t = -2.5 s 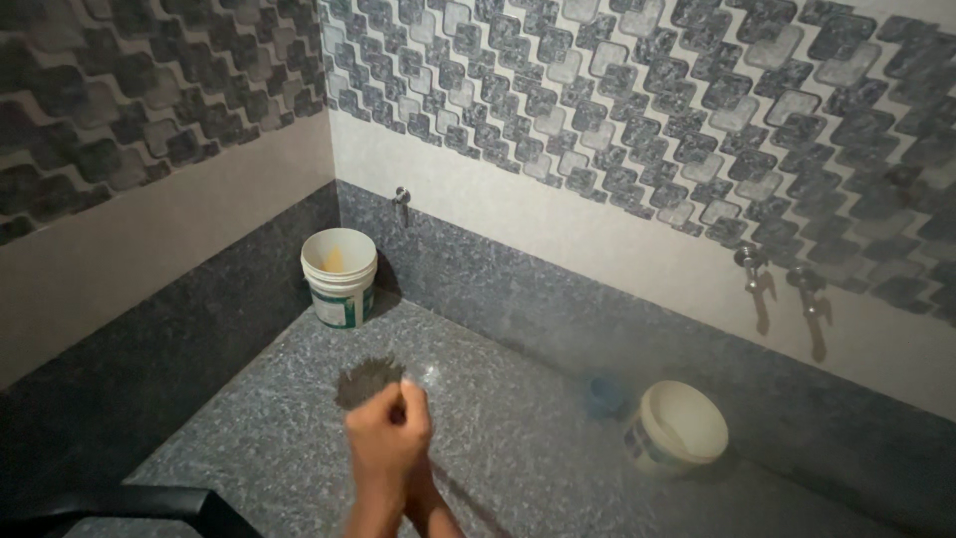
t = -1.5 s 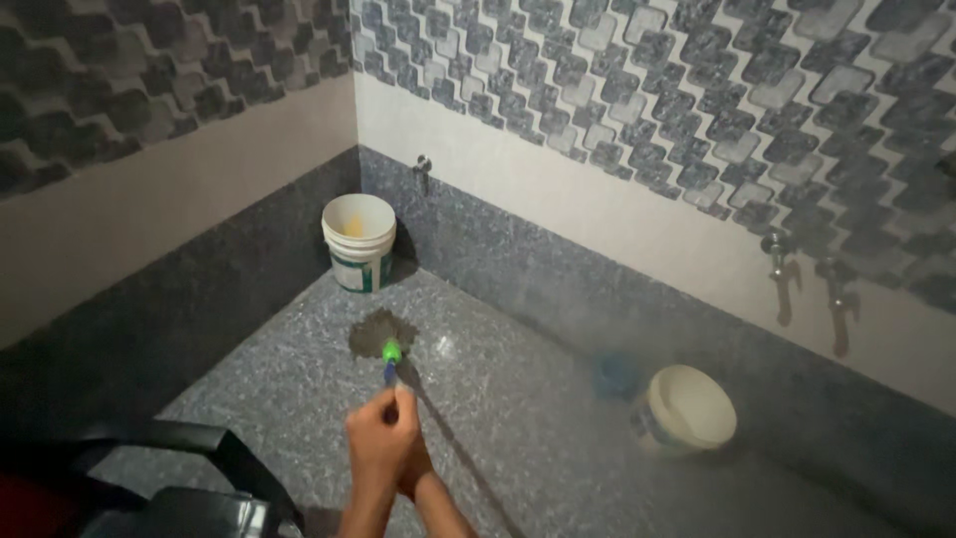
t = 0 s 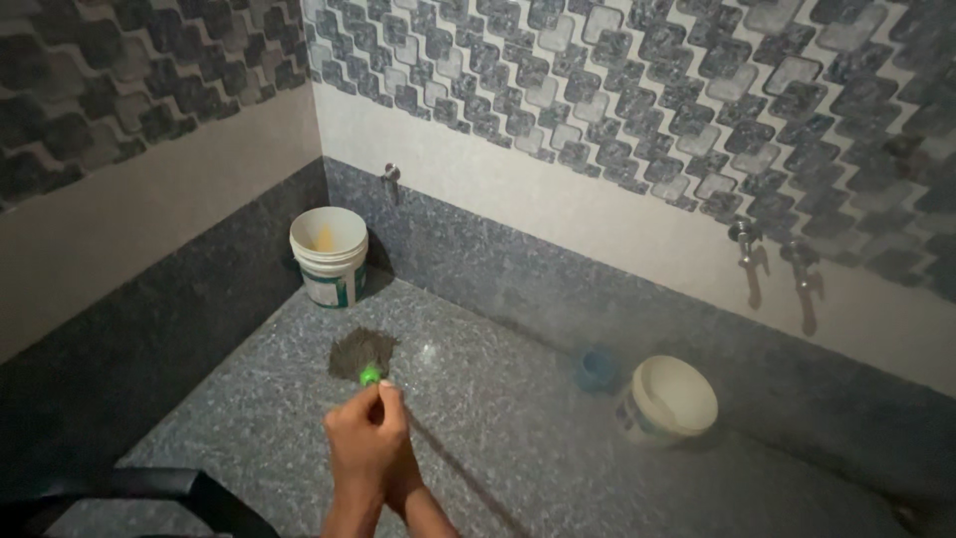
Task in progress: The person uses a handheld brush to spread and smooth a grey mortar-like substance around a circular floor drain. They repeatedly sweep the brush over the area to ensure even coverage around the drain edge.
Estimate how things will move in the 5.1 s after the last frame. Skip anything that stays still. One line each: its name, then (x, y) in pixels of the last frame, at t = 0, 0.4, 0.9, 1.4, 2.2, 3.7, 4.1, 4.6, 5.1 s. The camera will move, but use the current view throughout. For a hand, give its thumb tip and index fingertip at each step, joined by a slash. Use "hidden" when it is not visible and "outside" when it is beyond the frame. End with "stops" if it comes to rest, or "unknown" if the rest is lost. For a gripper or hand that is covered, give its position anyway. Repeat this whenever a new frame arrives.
left hand: (389, 380)/(388, 393) (395, 387)/(394, 400) (391, 374)/(398, 396) (380, 419)/(380, 434) (371, 400)/(375, 416) (453, 505)/(462, 502) (452, 506)/(464, 502) (457, 505)/(476, 502) (460, 507)/(477, 503)
right hand: (369, 408)/(360, 405) (348, 429)/(338, 424) (336, 442)/(351, 408) (353, 466)/(359, 436) (353, 435)/(350, 425) (397, 367)/(410, 388) (387, 376)/(404, 397) (396, 361)/(406, 382) (394, 364)/(408, 385)

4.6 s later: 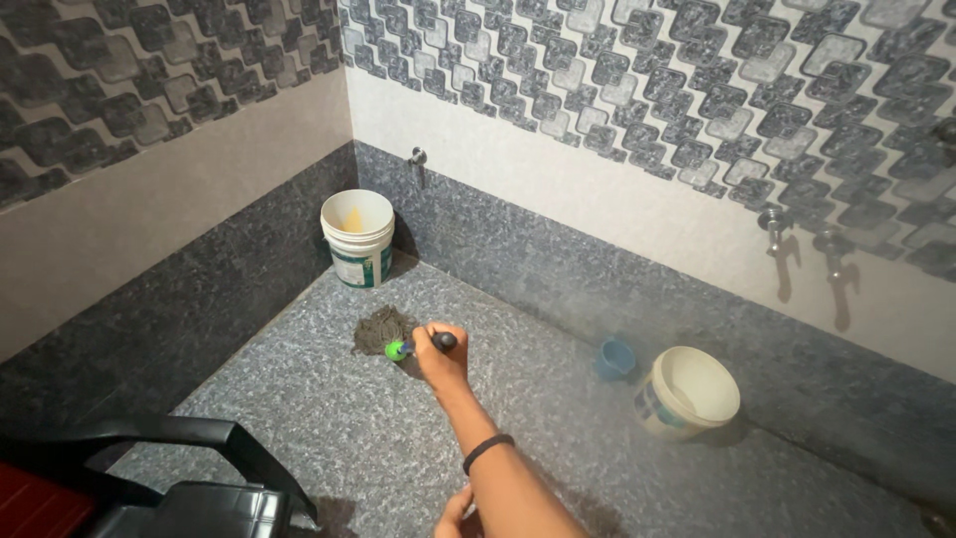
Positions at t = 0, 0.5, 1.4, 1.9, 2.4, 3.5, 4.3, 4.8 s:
grey string mop with green collar and long handle: (397, 350) (402, 350) (402, 349) (402, 348) (381, 338) (382, 336) (388, 372) (394, 363)
left hand: (474, 472)/(492, 471) (477, 474)/(493, 472) (474, 497)/(471, 500) (432, 384)/(427, 370) (471, 275)/(475, 296) (423, 322)/(421, 354) (539, 518)/(574, 477) (545, 484)/(570, 459)
right hand: (419, 331)/(429, 351) (417, 334)/(430, 354) (422, 333)/(435, 354) (430, 335)/(440, 354) (402, 338)/(409, 310) (383, 378)/(388, 381) (358, 323)/(383, 338) (397, 288)/(406, 306)

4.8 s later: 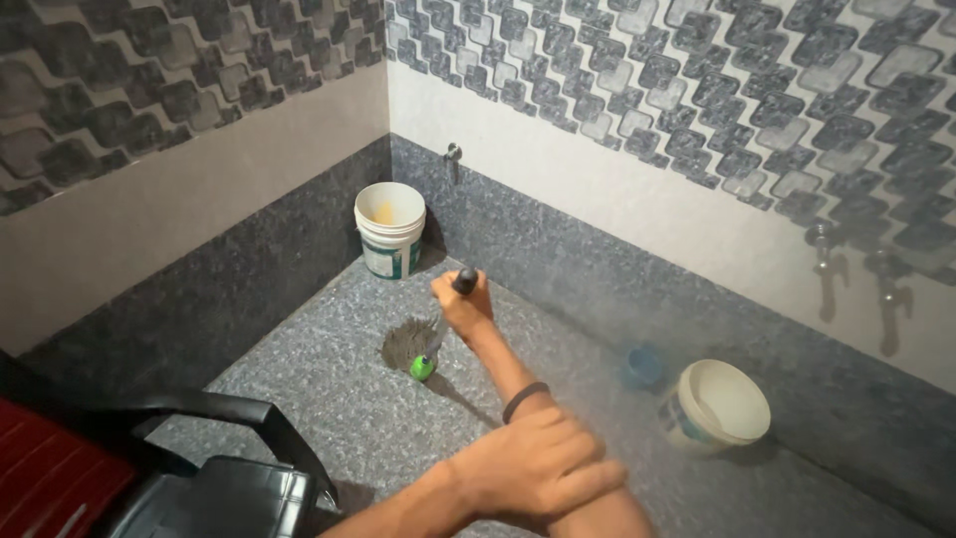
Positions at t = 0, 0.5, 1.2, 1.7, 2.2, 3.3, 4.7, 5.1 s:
grey string mop with green collar and long handle: (427, 359) (429, 364) (425, 372) (423, 378) (412, 354) (410, 304) (391, 317) (449, 334)
left hand: (583, 494)/(611, 471) (534, 504)/(586, 448) (428, 297)/(441, 331) (508, 263)/(501, 308) (467, 340)/(469, 362) (422, 300)/(420, 328) (473, 289)/(465, 306) (434, 319)/(437, 338)
right hand: (434, 285)/(441, 303) (436, 285)/(449, 305) (393, 351)/(408, 316) (455, 345)/(457, 332) (435, 376)/(432, 374) (390, 378)/(385, 360) (412, 322)/(396, 312) (402, 365)/(402, 349)

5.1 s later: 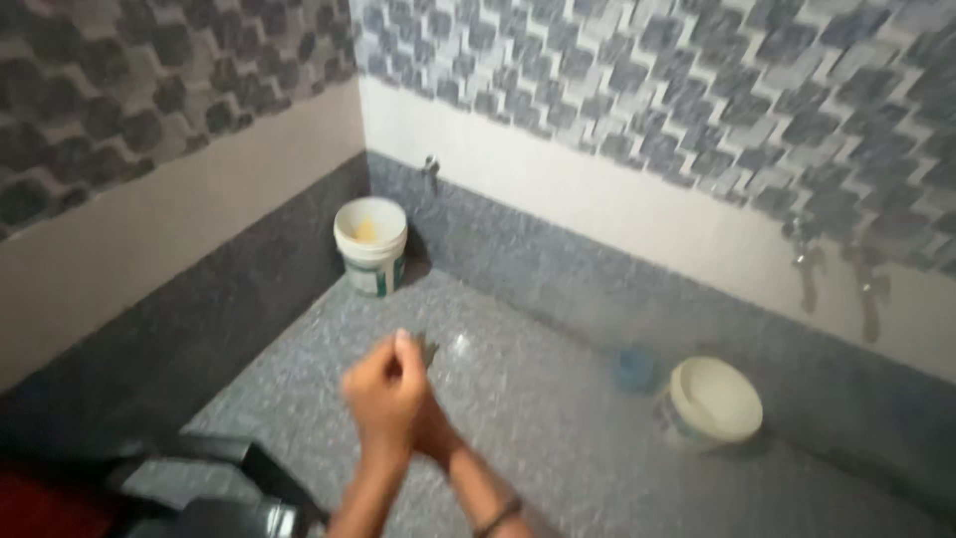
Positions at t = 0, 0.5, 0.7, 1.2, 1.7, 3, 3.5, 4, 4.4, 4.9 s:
grey string mop with green collar and long handle: (427, 351) (413, 343) (407, 339) (408, 333) (408, 361) (386, 338) (414, 364) (405, 343) (422, 369) (436, 384)
left hand: (407, 339)/(412, 358) (441, 321)/(444, 340) (427, 352)/(433, 371) (424, 345)/(427, 365) (415, 373)/(418, 388) (400, 334)/(411, 365) (422, 390)/(425, 407) (430, 348)/(438, 370) (445, 389)/(448, 406) (402, 340)/(405, 370)
right hand: (382, 385)/(382, 368) (400, 368)/(402, 351) (400, 384)/(402, 368) (390, 396)/(396, 375) (393, 409)/(394, 401) (380, 393)/(390, 361) (400, 425)/(399, 413) (393, 404)/(397, 386) (412, 425)/(415, 409) (375, 411)/(380, 395)

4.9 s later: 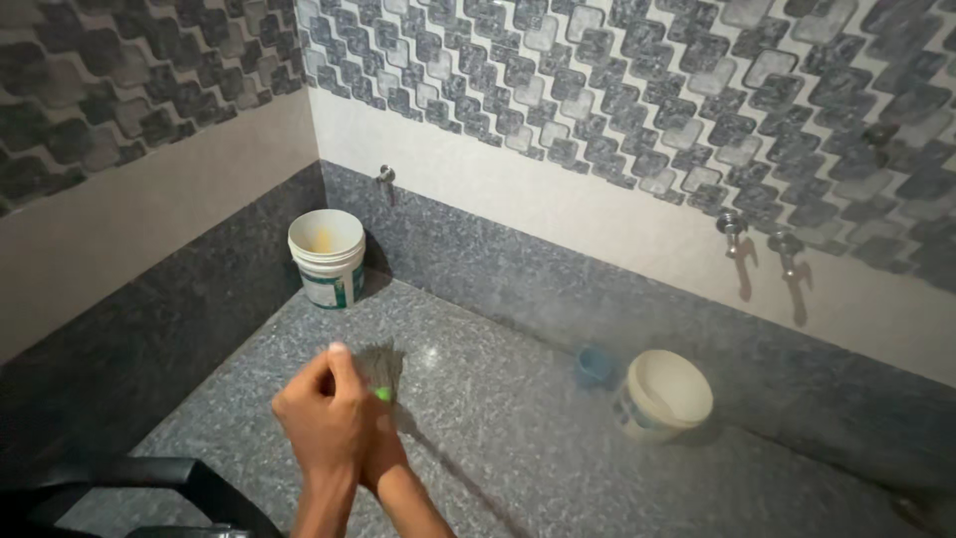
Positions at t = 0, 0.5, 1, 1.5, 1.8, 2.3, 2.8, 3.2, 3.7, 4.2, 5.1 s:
grey string mop with green collar and long handle: (382, 392) (378, 382) (420, 410) (507, 367) (484, 377) (502, 387) (520, 399) (520, 391) (519, 382) (531, 358) (525, 359)
left hand: (340, 346)/(345, 377) (372, 430)/(376, 446) (236, 422)/(272, 436) (510, 382)/(509, 391) (578, 300)/(561, 326) (587, 357)/(578, 374) (556, 405)/(552, 418) (560, 332)/(550, 351) (531, 396)/(529, 408) (524, 348)/(519, 372) (562, 365)/(560, 386)
right hand: (322, 426)/(327, 409) (352, 456)/(349, 461) (283, 478)/(301, 475) (464, 427)/(460, 415) (496, 367)/(498, 353) (514, 407)/(526, 380) (512, 431)/(506, 411) (502, 380)/(500, 362) (511, 414)/(489, 411) (479, 396)/(484, 372) (507, 409)/(511, 387)

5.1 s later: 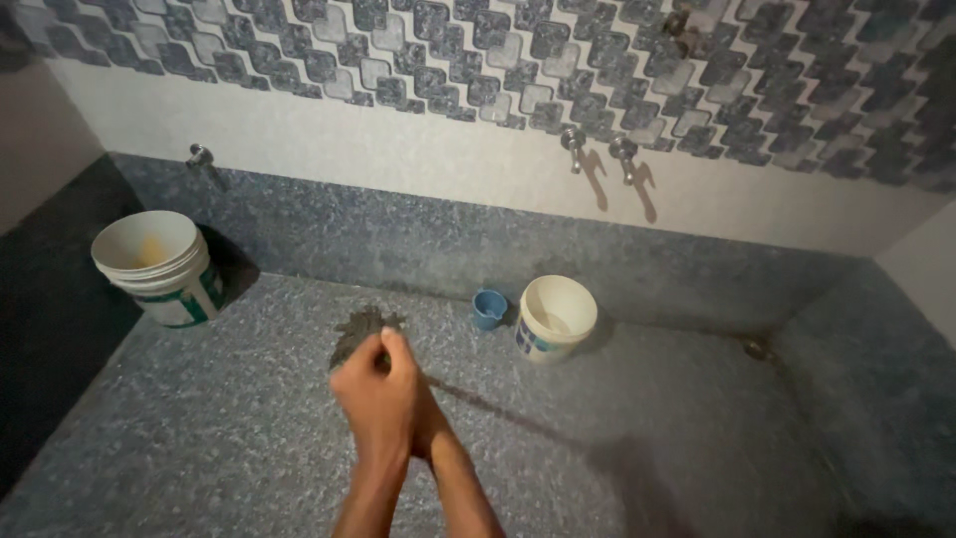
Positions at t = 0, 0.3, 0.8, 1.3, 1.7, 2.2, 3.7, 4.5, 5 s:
grey string mop with green collar and long handle: (363, 330) (380, 350) (367, 325) (375, 336) (366, 319) (390, 341) (326, 332) (352, 340) (337, 322)
left hand: (388, 331)/(395, 352) (400, 372)/(403, 388) (376, 318)/(381, 339) (364, 375)/(367, 390) (365, 333)/(370, 352) (408, 362)/(408, 385) (339, 335)/(345, 356) (386, 366)/(385, 381) (367, 329)/(370, 345)
right hand: (366, 386)/(370, 360) (390, 398)/(373, 399) (350, 379)/(360, 349) (355, 400)/(341, 399) (335, 412)/(340, 374) (393, 401)/(373, 399) (325, 389)/(330, 366) (380, 389)/(356, 387) (353, 372)/(342, 372)

